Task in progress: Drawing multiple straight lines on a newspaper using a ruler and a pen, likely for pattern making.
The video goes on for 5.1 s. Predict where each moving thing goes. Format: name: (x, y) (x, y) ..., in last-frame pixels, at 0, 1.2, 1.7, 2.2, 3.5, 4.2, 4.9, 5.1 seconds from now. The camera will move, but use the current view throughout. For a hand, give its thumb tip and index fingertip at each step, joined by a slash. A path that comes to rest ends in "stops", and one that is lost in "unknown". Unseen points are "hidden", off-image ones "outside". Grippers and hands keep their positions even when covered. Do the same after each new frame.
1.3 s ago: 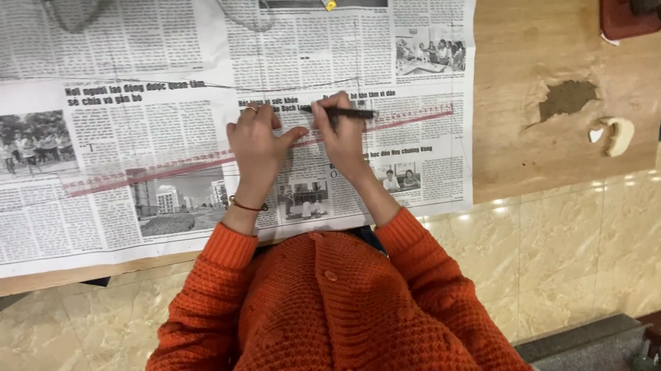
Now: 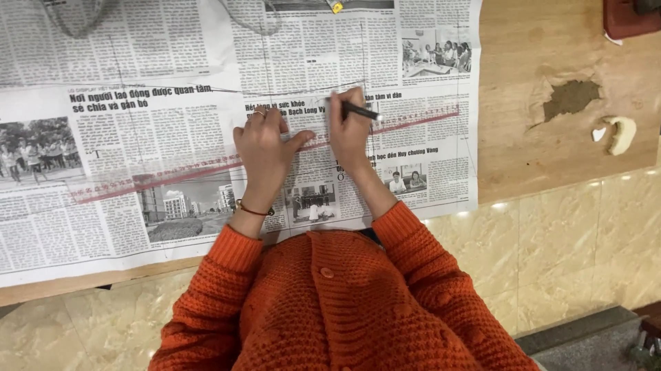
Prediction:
black pen: (354, 108) (364, 172) (451, 169) (447, 170) (467, 158) (337, 103) (340, 104) (335, 113)
clear ruler with red markings: (268, 153) (266, 150) (265, 154) (234, 179) (227, 182) (238, 181) (225, 183) (234, 183)
left hand: (312, 136)/(285, 135) (313, 135)/(285, 132) (309, 140)/(278, 141) (266, 168)/(237, 146) (271, 172)/(245, 135) (279, 180)/(254, 133) (281, 175)/(255, 132) (276, 180)/(253, 143)
right hand: (331, 95)/(331, 106) (355, 149)/(353, 142) (440, 158)/(447, 157) (441, 160)/(445, 155) (459, 147)/(474, 142) (346, 106)/(348, 76) (358, 103)/(355, 80) (354, 103)/(350, 86)

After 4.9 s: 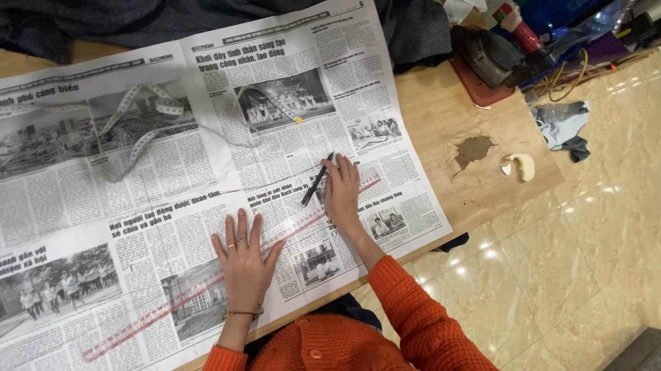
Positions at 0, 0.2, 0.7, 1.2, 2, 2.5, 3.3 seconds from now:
clear ruler with red markings: (238, 266) (244, 266) (259, 255) (245, 254) (218, 259) (241, 237) (241, 237)
left hand: (285, 243)/(258, 214) (281, 251)/(258, 224) (236, 283)/(200, 283) (228, 274)/(204, 273) (216, 261)/(189, 260) (366, 227)/(349, 201) (367, 218)/(347, 196)
right hand: (330, 175)/(323, 160) (327, 177)/(321, 165) (335, 175)/(332, 162) (316, 190)/(316, 178) (380, 197)/(384, 178) (408, 165)/(404, 149) (425, 153)/(421, 140)

